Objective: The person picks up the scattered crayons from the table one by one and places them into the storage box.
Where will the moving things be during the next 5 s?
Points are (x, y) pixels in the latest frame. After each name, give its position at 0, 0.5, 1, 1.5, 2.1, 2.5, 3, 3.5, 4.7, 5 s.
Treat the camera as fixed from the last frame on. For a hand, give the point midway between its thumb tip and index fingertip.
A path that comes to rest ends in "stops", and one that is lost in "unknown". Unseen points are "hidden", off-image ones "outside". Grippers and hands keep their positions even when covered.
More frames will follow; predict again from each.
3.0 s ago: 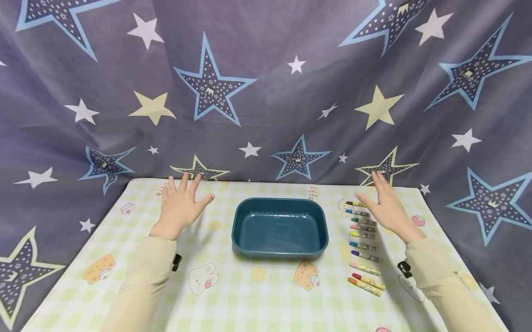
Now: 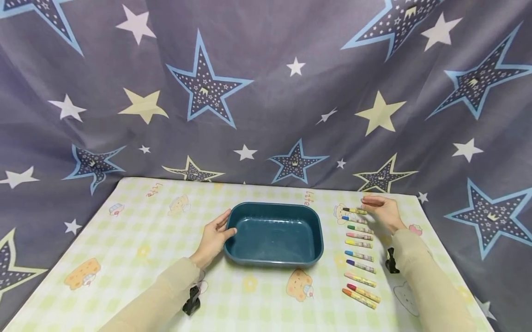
black crayon with yellow wrapper: (354, 210) (353, 210) (353, 210) (353, 208) (347, 188) (329, 191) (302, 203) (288, 212) (276, 222) (278, 221)
right hand: (354, 201) (346, 207) (346, 209) (346, 207) (338, 187) (321, 189) (297, 201) (283, 210) (270, 220) (271, 221)

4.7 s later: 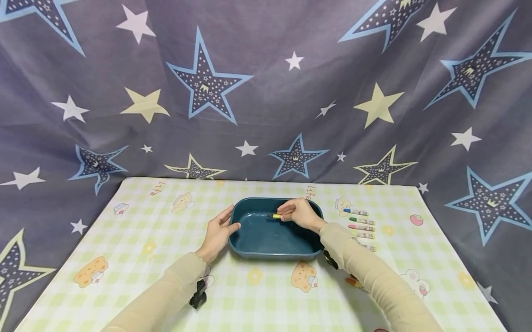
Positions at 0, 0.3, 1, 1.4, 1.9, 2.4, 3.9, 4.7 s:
right hand: (272, 215) (274, 215) (275, 215) (273, 209) (278, 200) (316, 186) (350, 208) (352, 210)

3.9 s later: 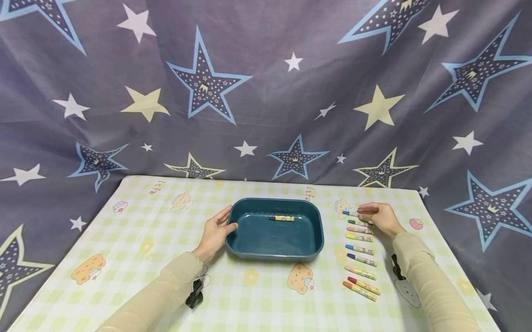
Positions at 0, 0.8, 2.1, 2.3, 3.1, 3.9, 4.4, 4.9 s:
blue crayon: (354, 214) (354, 213) (337, 198) (326, 199) (297, 208) (278, 212) (278, 218) (279, 220)
right hand: (350, 211) (351, 213) (334, 197) (324, 199) (295, 207) (276, 211) (276, 218) (277, 218)

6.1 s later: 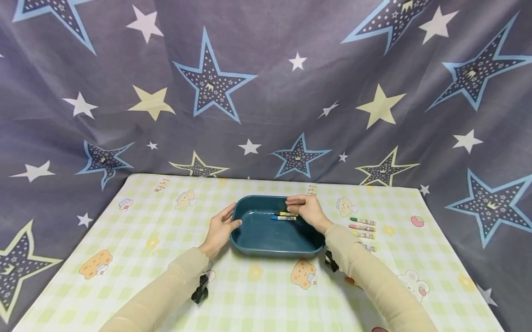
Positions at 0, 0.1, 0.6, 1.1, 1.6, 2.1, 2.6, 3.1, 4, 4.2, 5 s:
green crayon: (362, 220) (362, 220) (362, 220) (362, 220) (362, 220) (362, 220) (363, 220) (359, 218) (348, 200) (337, 197) (292, 208)
right hand: (280, 203) (281, 201) (309, 200) (341, 202) (356, 206) (358, 214) (357, 219) (355, 217) (344, 199) (332, 197) (289, 206)

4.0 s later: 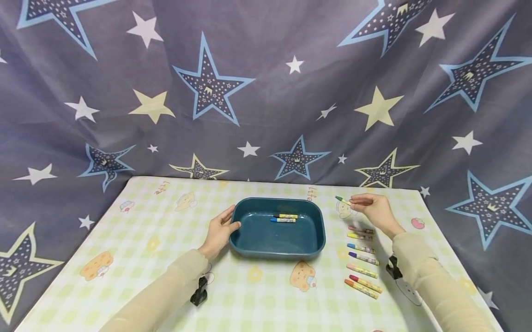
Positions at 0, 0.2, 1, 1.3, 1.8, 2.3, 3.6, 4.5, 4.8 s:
green crayon: (347, 202) (335, 199) (291, 210) (283, 211) (280, 218) stops
right hand: (343, 201) (331, 199) (288, 208) (279, 210) (275, 216) (276, 218) (273, 212) (325, 197) (345, 207)

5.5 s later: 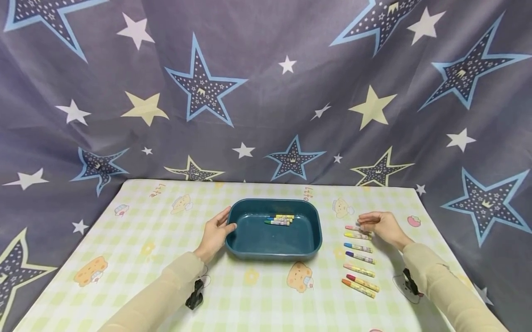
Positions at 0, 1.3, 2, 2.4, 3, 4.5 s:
pink crayon: (358, 229) (359, 208) (314, 201) (290, 211) (277, 217) (277, 224)
right hand: (351, 222) (353, 205) (308, 200) (286, 207) (271, 214) (270, 214)

